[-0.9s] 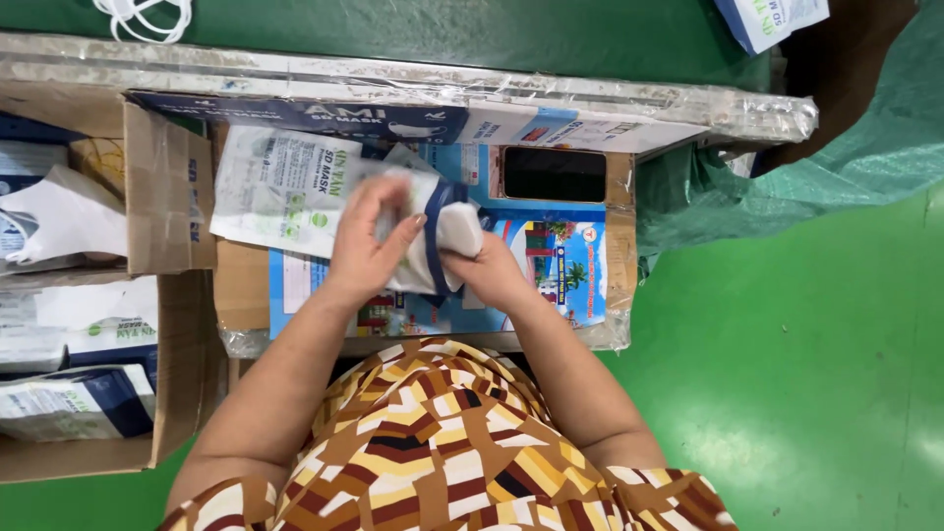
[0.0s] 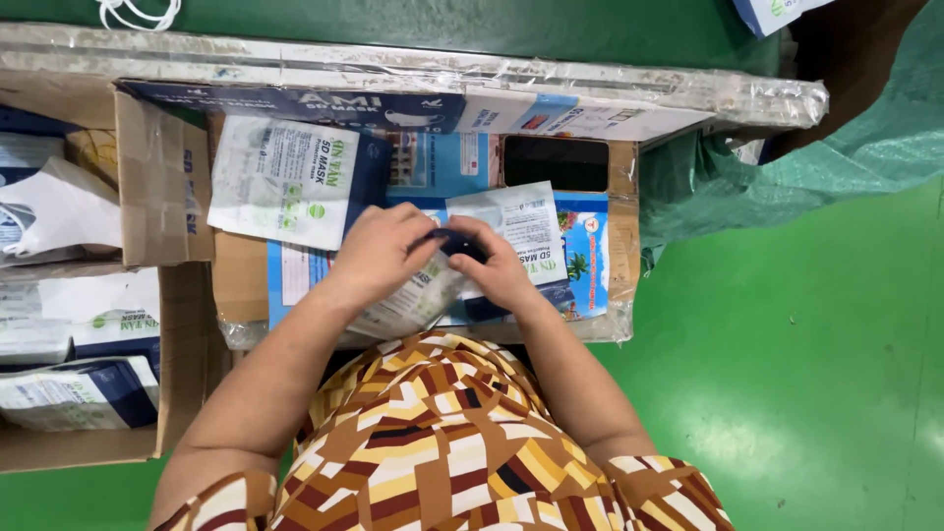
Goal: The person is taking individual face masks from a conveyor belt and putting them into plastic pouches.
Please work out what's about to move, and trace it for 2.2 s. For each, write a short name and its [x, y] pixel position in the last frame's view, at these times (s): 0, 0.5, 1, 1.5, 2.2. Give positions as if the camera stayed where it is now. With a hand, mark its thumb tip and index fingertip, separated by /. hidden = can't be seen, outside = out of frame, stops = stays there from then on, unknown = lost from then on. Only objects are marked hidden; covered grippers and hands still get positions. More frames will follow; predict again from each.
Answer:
white and navy mask pouch: [410, 288] [415, 279] [399, 299] [652, 50] outside
white and navy mask pouch: [512, 243] [512, 243] [523, 246] [652, 45] outside
left hand: [438, 244]/[434, 235] [427, 232]/[426, 226] [493, 215]/[488, 192] [280, 200]/[251, 179] [333, 83]/[300, 17]
right hand: [453, 258]/[458, 218] [451, 260]/[447, 245] [432, 305]/[446, 294] [627, 157]/[609, 137] [482, 232]/[478, 224]

